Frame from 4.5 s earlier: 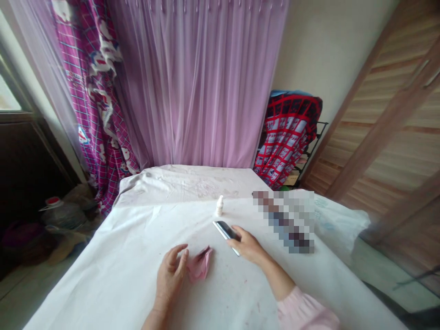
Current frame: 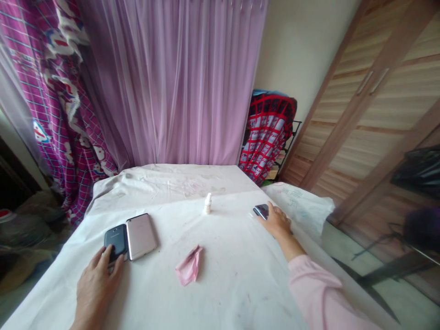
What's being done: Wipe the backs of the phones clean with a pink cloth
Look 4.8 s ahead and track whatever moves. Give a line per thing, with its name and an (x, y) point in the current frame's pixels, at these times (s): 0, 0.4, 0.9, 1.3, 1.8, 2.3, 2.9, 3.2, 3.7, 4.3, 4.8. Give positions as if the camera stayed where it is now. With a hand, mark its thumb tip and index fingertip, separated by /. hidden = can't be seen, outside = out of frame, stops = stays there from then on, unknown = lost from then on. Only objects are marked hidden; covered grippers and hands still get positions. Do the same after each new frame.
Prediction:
purple phone with sticker: (265, 214) (269, 216) (272, 218) (245, 238) (141, 275) (94, 313) (96, 308) (98, 310) (95, 307) (186, 261) (197, 258)
large dark gray phone: (258, 214) (264, 220) (268, 222) (240, 242) (134, 292) outside outside (87, 324) stops
pink cloth: (190, 266) (190, 266) (190, 266) (190, 266) (190, 266) (190, 266) (190, 266) (183, 276) (184, 268) (224, 243) (224, 240)
left hand: (120, 252)/(111, 246) (114, 251)/(99, 250) (113, 251)/(97, 250) (110, 255)/(97, 245) (102, 283)/(111, 281) (96, 305)/(101, 299) (91, 288)/(98, 285) (90, 305)/(87, 290) outside/(72, 304) (179, 287)/(175, 252) (194, 278)/(190, 252)
right hand: (258, 215)/(266, 202) (267, 225)/(274, 212) (270, 227)/(272, 216) (245, 243)/(243, 226) (141, 303)/(147, 263) outside/(115, 290) (146, 294)/(136, 285) (185, 267)/(179, 258) (187, 268)/(184, 266) (224, 230)/(220, 228) (223, 228)/(219, 228)

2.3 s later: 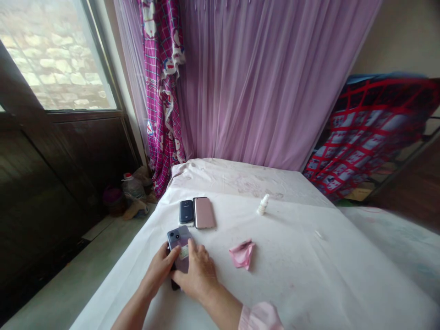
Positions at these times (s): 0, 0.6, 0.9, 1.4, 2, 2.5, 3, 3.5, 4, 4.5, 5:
purple phone with sticker: (180, 247) (179, 245) (180, 247) (178, 245) (241, 244) (252, 246) (253, 253) stops
large dark gray phone: (175, 272) (166, 265) (174, 252) stops
pink cloth: (242, 255) (242, 255) (237, 255) (238, 249) (284, 244) (283, 241) (264, 234) (260, 239) (257, 237) (253, 232) (245, 229)
left hand: (181, 243)/(180, 242) (176, 232)/(178, 232) (176, 242)/(173, 233) (178, 260)/(167, 236) (234, 262)/(232, 232) (247, 261)/(246, 238) (264, 246)/(260, 242) (254, 235)/(248, 242) (255, 233)/(255, 234) (251, 223)/(251, 227) (246, 228)/(246, 225)
right hand: (175, 274)/(189, 240) (209, 253)/(202, 244) (240, 249)/(234, 239) (241, 250)/(238, 248) (285, 231)/(278, 229) (283, 229)/(277, 228) (268, 231)/(263, 232) (271, 231)/(268, 231) (263, 235)/(259, 233) (271, 209)/(277, 198) (267, 203)/(272, 188)

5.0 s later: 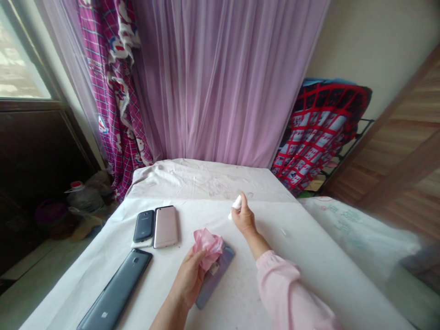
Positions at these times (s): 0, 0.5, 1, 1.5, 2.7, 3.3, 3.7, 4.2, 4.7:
pink cloth: (208, 247) (207, 249) (206, 250) (204, 250) (204, 249) (210, 247) (225, 238) (236, 242) (236, 241)
small white spray bottle: (236, 206) (233, 241) (229, 254) (230, 262) (230, 256) (251, 240) (251, 256) (263, 258) (267, 256)
left hand: (209, 247)/(210, 240) (211, 251)/(213, 241) (208, 255)/(210, 240) (203, 268)/(205, 240) (205, 268)/(205, 242) (206, 266)/(205, 244) (227, 253)/(225, 235) (237, 258)/(237, 237) (236, 256)/(236, 236)
right hand: (235, 209)/(240, 192) (230, 237)/(228, 218) (226, 251)/(221, 232) (227, 257)/(222, 237) (224, 253)/(220, 231) (244, 231)/(247, 217) (246, 249)/(240, 231) (257, 248)/(250, 234) (262, 243)/(259, 228)

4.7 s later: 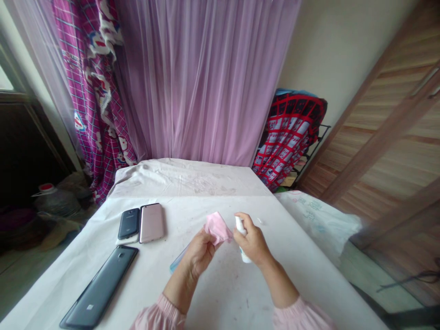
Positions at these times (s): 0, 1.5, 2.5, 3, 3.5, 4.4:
pink cloth: (217, 228) (202, 238) (197, 250) (206, 245) (201, 250) (210, 239)
small white spray bottle: (242, 237) (247, 216) (243, 219) stops
left hand: (217, 241)/(217, 224) (200, 249)/(201, 228) (192, 243)/(197, 238) (195, 248)/(194, 245) (198, 246)/(195, 246) (185, 246)/(183, 241)
right hand: (239, 228)/(236, 216) (243, 211)/(252, 198) (210, 242)/(202, 239) (217, 238)/(210, 241) (206, 245)/(202, 242) (214, 238)/(212, 230)

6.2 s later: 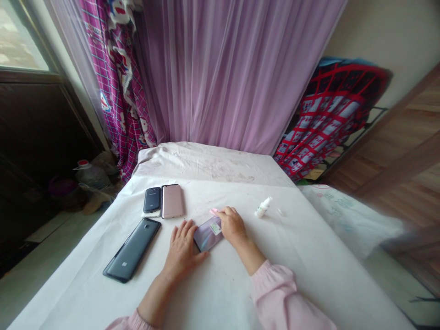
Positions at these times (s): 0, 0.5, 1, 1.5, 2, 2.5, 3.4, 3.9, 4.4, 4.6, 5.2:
purple phone with sticker: (211, 233) (210, 227) (212, 226) (212, 225) (218, 221) (210, 226) (215, 223) (215, 225) (212, 226) stops
pink cloth: (215, 213) (214, 210) (210, 211) (222, 206) (198, 219) (217, 220) (210, 228) (230, 215) (221, 219) (210, 223) (201, 216)
left hand: (200, 252)/(198, 230) (204, 241)/(202, 221) (204, 240)/(199, 223) (202, 244)/(198, 223) (200, 241)/(197, 221) (201, 242)/(196, 223) (201, 241)/(197, 222) (199, 243)/(195, 223) stops
right hand: (221, 216)/(212, 210) (219, 214)/(210, 207) (214, 216)/(206, 210) (228, 210)/(220, 203) (202, 223)/(195, 215) (223, 226)/(213, 223) (216, 236)/(205, 232) (239, 224)/(229, 218) (228, 228)/(218, 224) (216, 232)/(206, 230) (206, 221)/(198, 219)

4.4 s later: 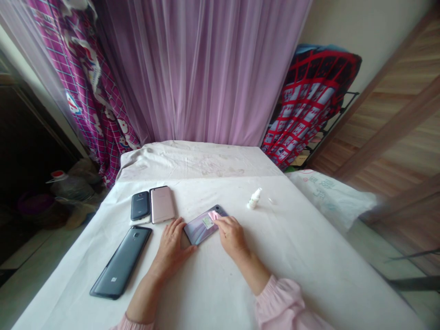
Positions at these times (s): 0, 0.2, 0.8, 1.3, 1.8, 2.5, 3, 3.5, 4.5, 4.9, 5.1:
pink cloth: (214, 216) (203, 222) (194, 216) (200, 211) (228, 203) (219, 211) (221, 212) (215, 202) (218, 204) (216, 202) (214, 202)
right hand: (222, 224)/(212, 222) (210, 231)/(200, 230) (199, 220)/(190, 220) (204, 216)/(196, 211) (231, 205)/(227, 200) (225, 215)/(219, 208) (227, 216)/(222, 210) (218, 202)/(218, 206) (222, 206)/(219, 205) (220, 204)/(217, 203) (219, 203)/(215, 202)

